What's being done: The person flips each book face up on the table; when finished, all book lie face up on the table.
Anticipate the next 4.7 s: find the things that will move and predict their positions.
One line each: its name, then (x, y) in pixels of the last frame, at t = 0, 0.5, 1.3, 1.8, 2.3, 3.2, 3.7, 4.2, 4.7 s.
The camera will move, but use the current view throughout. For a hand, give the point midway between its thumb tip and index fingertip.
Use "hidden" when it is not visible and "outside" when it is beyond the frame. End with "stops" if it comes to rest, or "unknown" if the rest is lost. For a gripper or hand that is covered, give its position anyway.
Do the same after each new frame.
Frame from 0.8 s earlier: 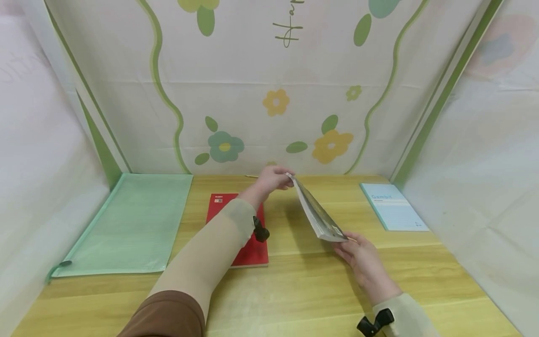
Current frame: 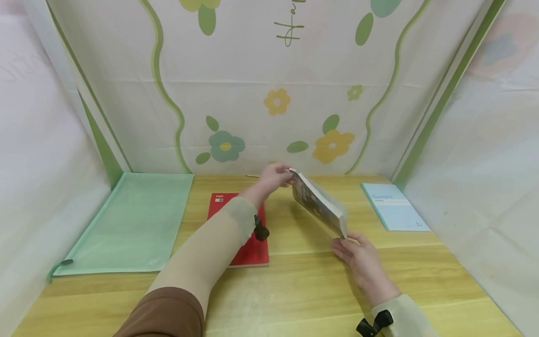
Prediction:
dark illustrated comic-cover book: (320, 204) (321, 204) (320, 204) (320, 206) (317, 212) (317, 216) (317, 220) (318, 221) (316, 225)
left hand: (295, 172) (296, 171) (297, 170) (301, 170) (304, 178) (306, 186) (310, 186) (316, 191) (315, 197)
right hand: (343, 240) (342, 243) (335, 247) (326, 251) (318, 254) (312, 253) (306, 254) (303, 254) (298, 257)

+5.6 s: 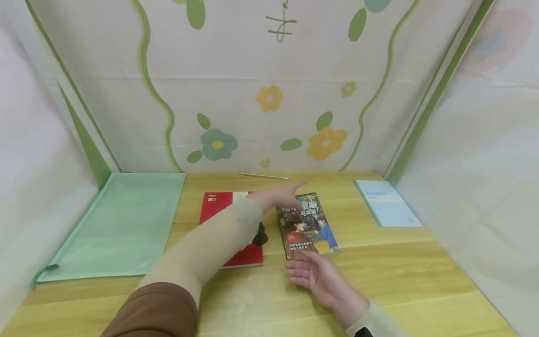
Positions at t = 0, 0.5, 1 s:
left hand: (305, 195) (263, 177) unknown
right hand: (297, 256) (312, 224) unknown

